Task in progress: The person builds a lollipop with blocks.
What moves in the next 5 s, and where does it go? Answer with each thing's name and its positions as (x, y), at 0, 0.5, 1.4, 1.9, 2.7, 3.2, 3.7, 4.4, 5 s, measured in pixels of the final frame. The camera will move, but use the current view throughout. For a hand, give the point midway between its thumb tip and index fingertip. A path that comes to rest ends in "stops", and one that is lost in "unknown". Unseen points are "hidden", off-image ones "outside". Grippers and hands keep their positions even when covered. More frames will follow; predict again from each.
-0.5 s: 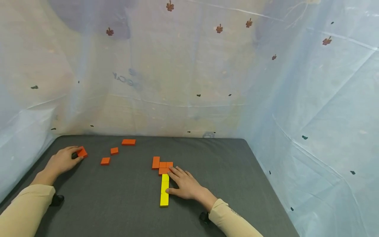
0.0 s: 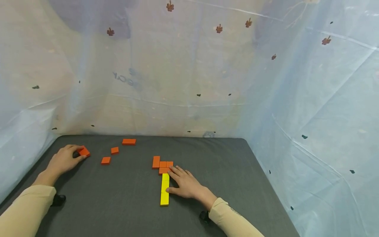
orange rectangular block: (84, 152) (101, 146) (141, 144) (159, 145) (177, 154) (177, 158) (177, 158) stops
left hand: (78, 152) (97, 147) (138, 147) (156, 147) (174, 157) (175, 160) stops

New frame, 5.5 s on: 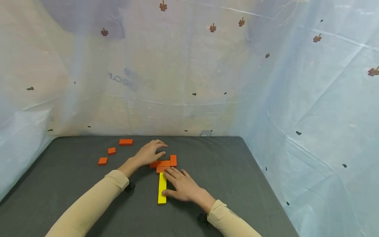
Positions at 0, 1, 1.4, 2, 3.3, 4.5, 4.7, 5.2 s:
small orange square block: (112, 151) (112, 151) (112, 150) (112, 151) (139, 146) (161, 155) stops
left hand: (163, 151) (116, 148) (109, 151) (109, 152) (137, 147) (159, 156) stops

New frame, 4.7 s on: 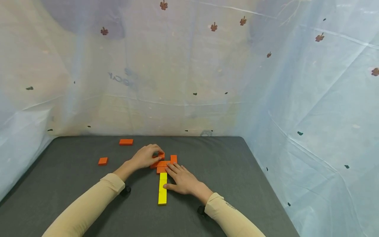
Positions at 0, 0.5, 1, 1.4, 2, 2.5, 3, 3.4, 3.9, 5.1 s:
small orange square block: (103, 161) (103, 161) (103, 161) (103, 161) (103, 161) (103, 161) (103, 161) (103, 161) (104, 161) (129, 155)
left hand: (159, 157) (160, 159) (161, 158) (161, 158) (152, 150) (124, 149) (100, 157) (100, 162) (101, 163) (127, 157)

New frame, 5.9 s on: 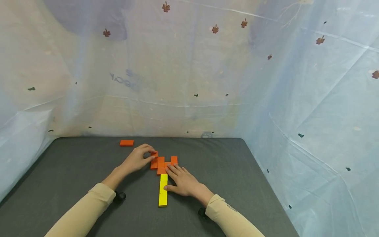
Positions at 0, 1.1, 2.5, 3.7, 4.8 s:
small orange square block: (155, 155) (168, 157) stops
left hand: (153, 156) (167, 159) (155, 148) (123, 142) (120, 147)

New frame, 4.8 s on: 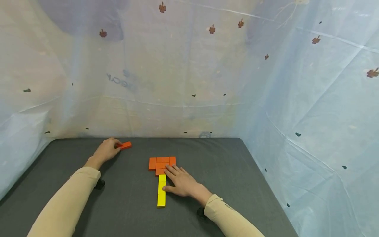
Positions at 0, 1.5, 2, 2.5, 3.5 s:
orange rectangular block: (125, 145) (160, 149) (163, 152) stops
left hand: (118, 148) (154, 152) (157, 155) (157, 156) (161, 158)

